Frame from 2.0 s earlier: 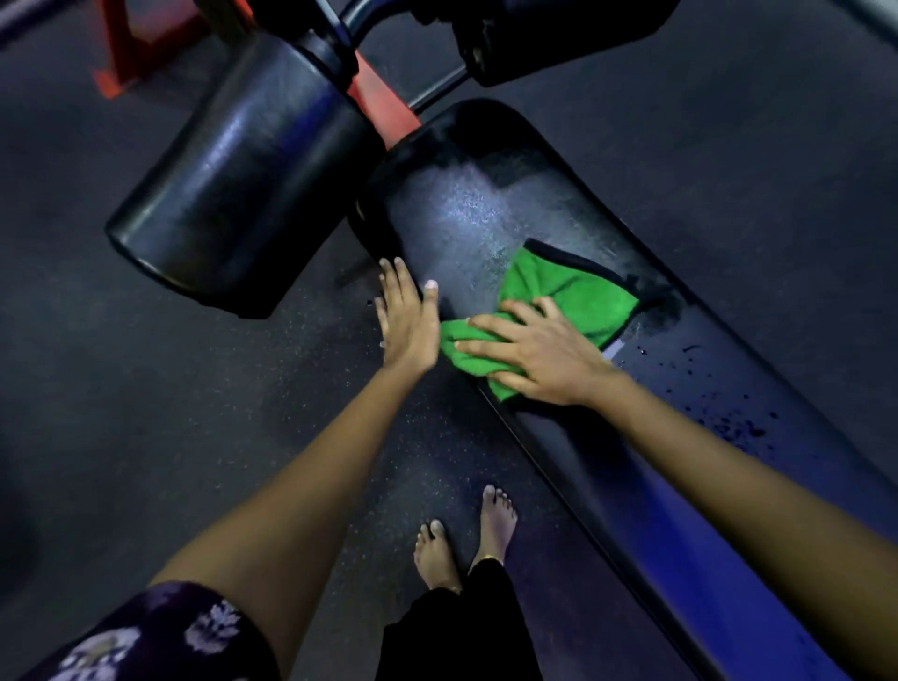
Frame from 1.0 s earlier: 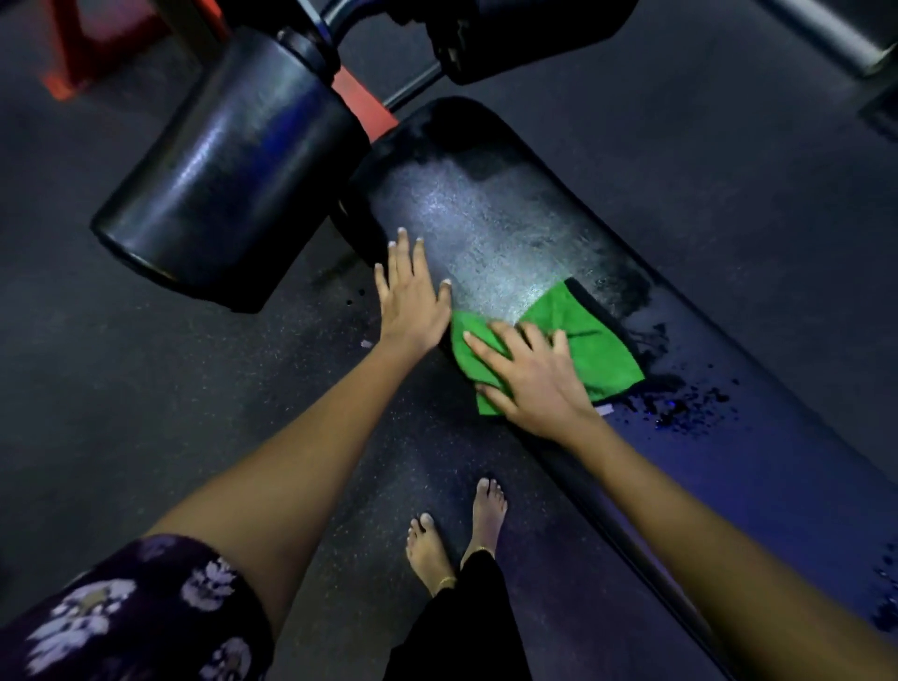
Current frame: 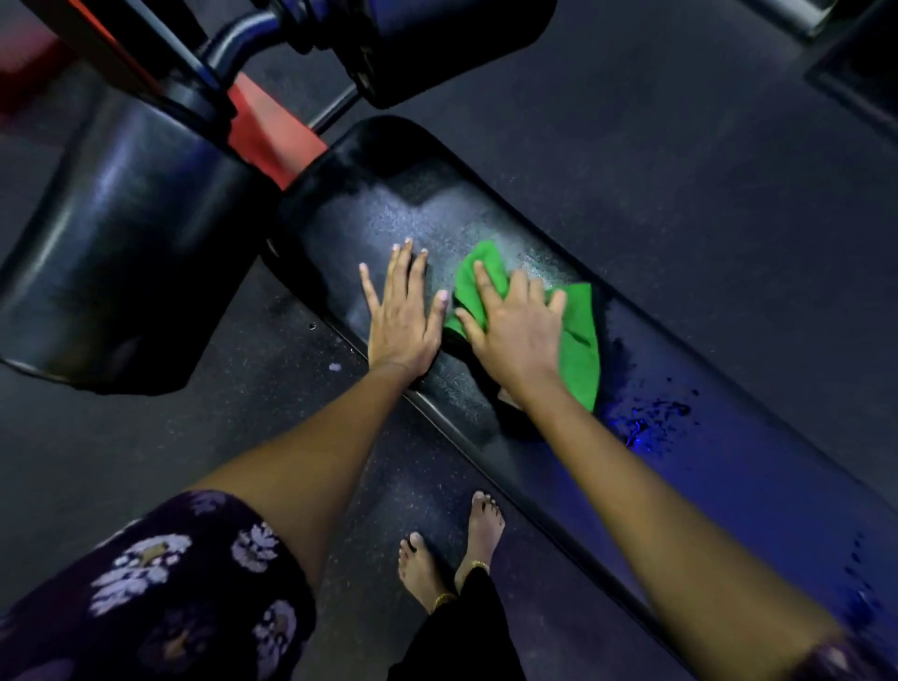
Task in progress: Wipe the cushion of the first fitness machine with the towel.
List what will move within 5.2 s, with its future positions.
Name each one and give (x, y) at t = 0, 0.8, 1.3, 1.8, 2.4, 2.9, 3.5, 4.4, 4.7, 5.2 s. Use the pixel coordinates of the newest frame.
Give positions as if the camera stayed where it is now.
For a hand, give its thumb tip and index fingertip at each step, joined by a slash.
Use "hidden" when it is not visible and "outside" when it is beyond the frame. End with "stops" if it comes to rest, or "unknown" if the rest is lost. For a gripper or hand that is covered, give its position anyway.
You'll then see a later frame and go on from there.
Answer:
green towel with black trim: (533, 323) (543, 322) (511, 386) (530, 458) (630, 526) (706, 552) (675, 421) (695, 385) (657, 390) (702, 413)
left hand: (444, 287)/(420, 249) (451, 292)/(423, 254) (446, 288)/(420, 262) (482, 335)/(449, 278) (502, 361)/(478, 302) (539, 379)/(504, 344) (572, 395)/(503, 353) (538, 381)/(502, 355) stops
right hand: (463, 303)/(485, 254) (474, 287)/(533, 248) (445, 387)/(463, 323) (466, 472)/(466, 412) (562, 524)/(570, 465) (639, 527)/(647, 470) (608, 407)/(621, 355) (636, 351)/(662, 307) (601, 384)/(604, 335) (638, 403)/(655, 351)

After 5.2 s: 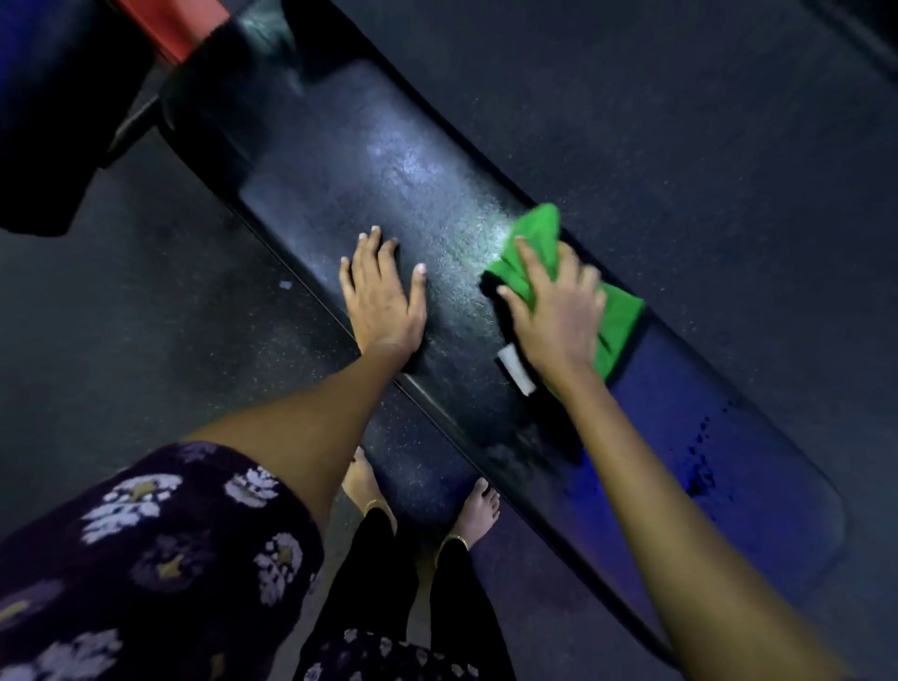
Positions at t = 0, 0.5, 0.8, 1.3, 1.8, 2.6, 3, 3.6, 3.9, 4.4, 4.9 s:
green towel with black trim: (564, 295) (601, 360) (596, 321) (632, 368) (629, 407) (607, 461) (608, 537) (666, 535) (644, 606) (715, 641) (753, 640)
left hand: (416, 260)/(389, 241) (417, 260)/(388, 239) (442, 270)/(411, 244) (498, 316)/(470, 285) (499, 317)/(473, 289) (504, 331)/(477, 298) (525, 376)/(486, 309) (541, 395)/(493, 320) (577, 423)/(534, 358) (636, 438)/(595, 387) (651, 452)/(602, 402)
right hand: (505, 284)/(526, 233) (546, 329)/(575, 280) (537, 295)/(565, 247) (576, 331)/(612, 285) (564, 383)/(590, 333) (544, 413)/(591, 373) (538, 506)/(567, 448) (596, 488)/(639, 439) (567, 612)/(575, 552) (644, 641)/(649, 573) (679, 618)/(692, 555)

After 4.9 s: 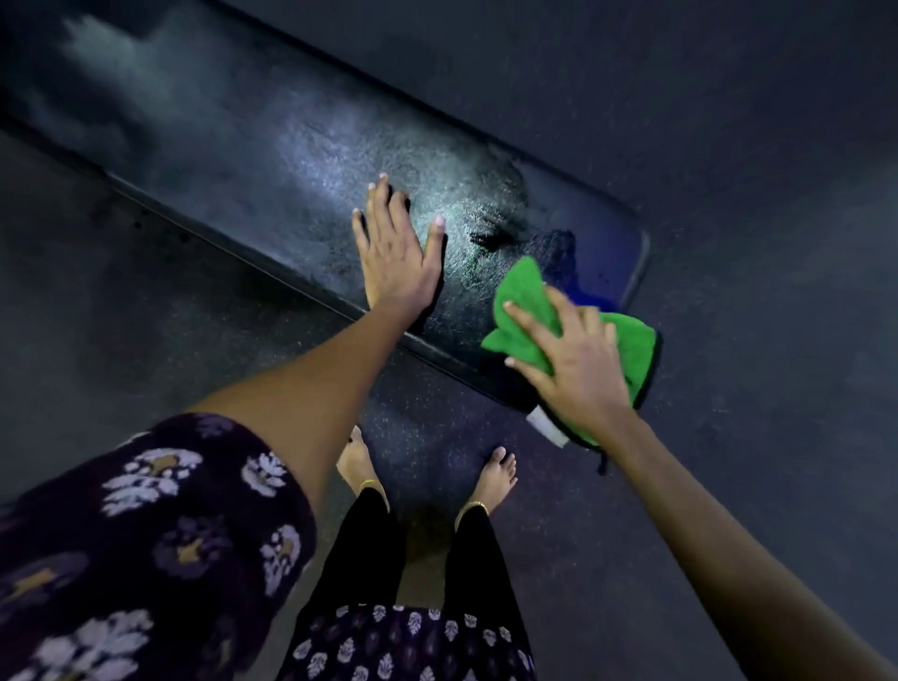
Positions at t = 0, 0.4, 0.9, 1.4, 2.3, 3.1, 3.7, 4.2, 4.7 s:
green towel with black trim: (572, 347) (558, 326) (554, 294) (516, 250) (609, 250) (662, 246) (627, 215) (620, 194) (564, 153)
left hand: (438, 211)/(399, 193) (431, 212)/(395, 192) (429, 212)/(397, 194) (459, 212)/(401, 197) (424, 215)/(397, 199) (488, 204)/(457, 181) (488, 205)/(455, 183) (495, 201)/(457, 188) (499, 216)/(449, 197)
right hand: (507, 353)/(510, 299) (495, 344)/(495, 288) (485, 307)/(480, 249) (451, 268)/(446, 211) (545, 234)/(560, 184) (631, 221)/(634, 176) (580, 185)/(580, 148) (576, 213)/(562, 165) (528, 180)/(505, 123)

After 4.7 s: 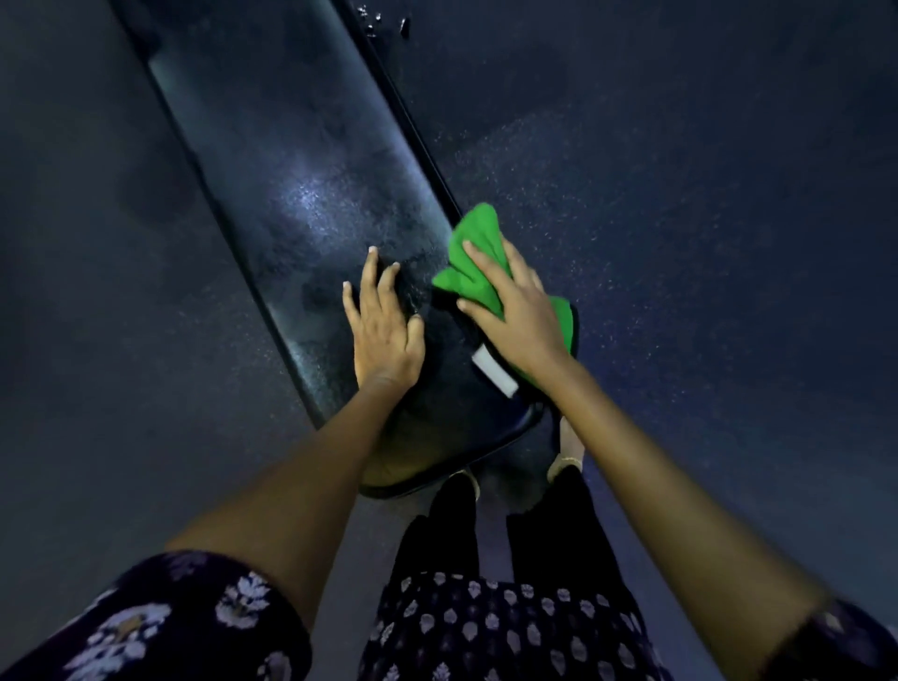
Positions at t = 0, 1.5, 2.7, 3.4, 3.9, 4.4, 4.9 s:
green towel with black trim: (505, 295) (467, 206) (391, 74) (396, 70) outside outside outside
left hand: (414, 313)/(392, 265) (371, 203)/(352, 178) (359, 183)/(357, 183) (292, 27)/(262, 3) outside/(259, 4) outside outside
right hand: (457, 299)/(468, 236) (424, 193)/(433, 140) (342, 62)/(344, 5) (350, 76)/(349, 29) outside outside outside

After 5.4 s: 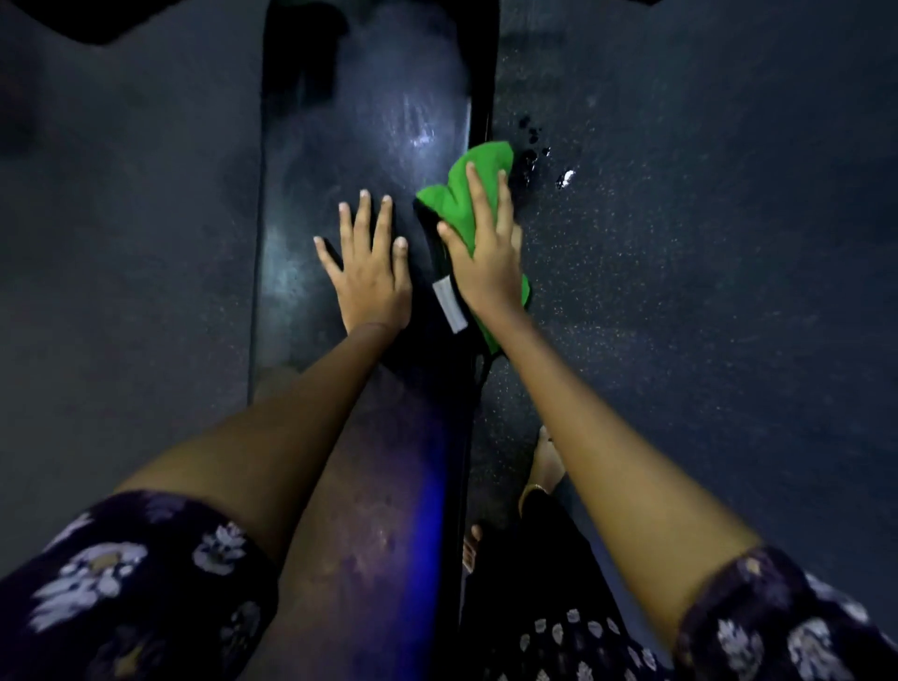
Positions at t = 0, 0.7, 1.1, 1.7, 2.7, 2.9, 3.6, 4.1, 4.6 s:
green towel with black trim: (477, 236) (466, 427) (454, 517) outside (351, 545) (302, 648) outside outside (249, 668)
left hand: (397, 235)/(382, 198) (370, 439)/(369, 400) (343, 590)/(339, 540) outside/(237, 673) outside/(230, 667) outside/(227, 667) outside/(231, 668) outside/(224, 643) outside/(236, 659)
right hand: (437, 221)/(469, 165) (425, 409)/(459, 356) (398, 518)/(417, 464) outside (285, 561)/(281, 509) outside/(224, 639) outside outside outside/(210, 620)

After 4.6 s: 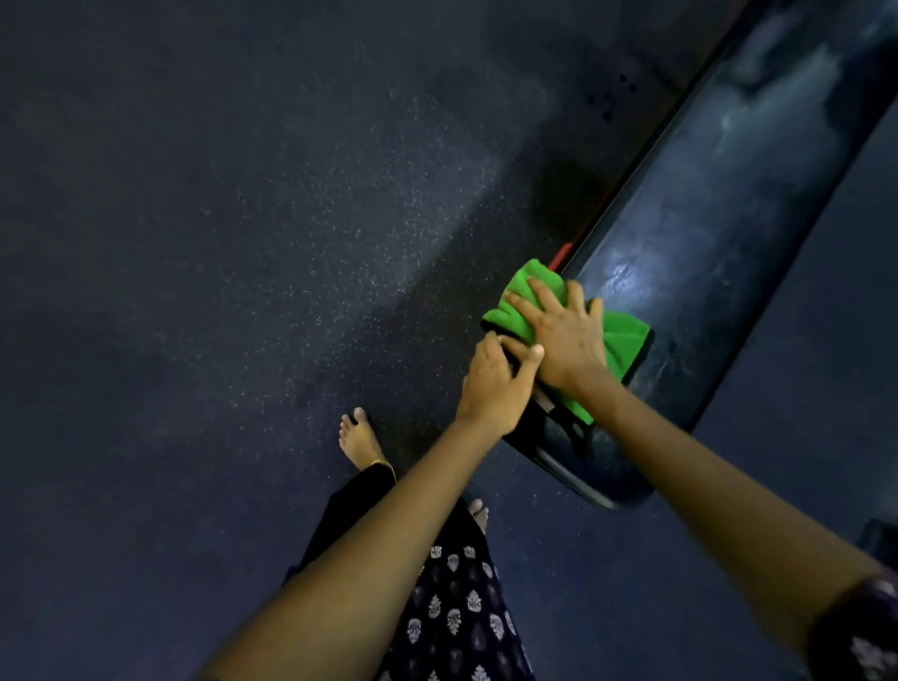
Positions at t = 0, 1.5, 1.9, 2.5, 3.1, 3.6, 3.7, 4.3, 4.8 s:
green towel with black trim: (567, 334) (688, 146) (718, 112) (738, 78) outside outside outside (892, 10) (793, 67)
left hand: (538, 348)/(503, 336) (645, 244)/(592, 200) (680, 196)/(625, 159) (709, 141)/(660, 114) (758, 66)/(706, 44) (804, 9)/outside (807, 5)/outside outside (792, 28)/(750, 27)
right hand: (500, 333)/(509, 288) (632, 144)/(630, 128) (660, 111)/(668, 80) (684, 86)/(679, 62) outside outside outside outside (818, 43)/(841, 68)

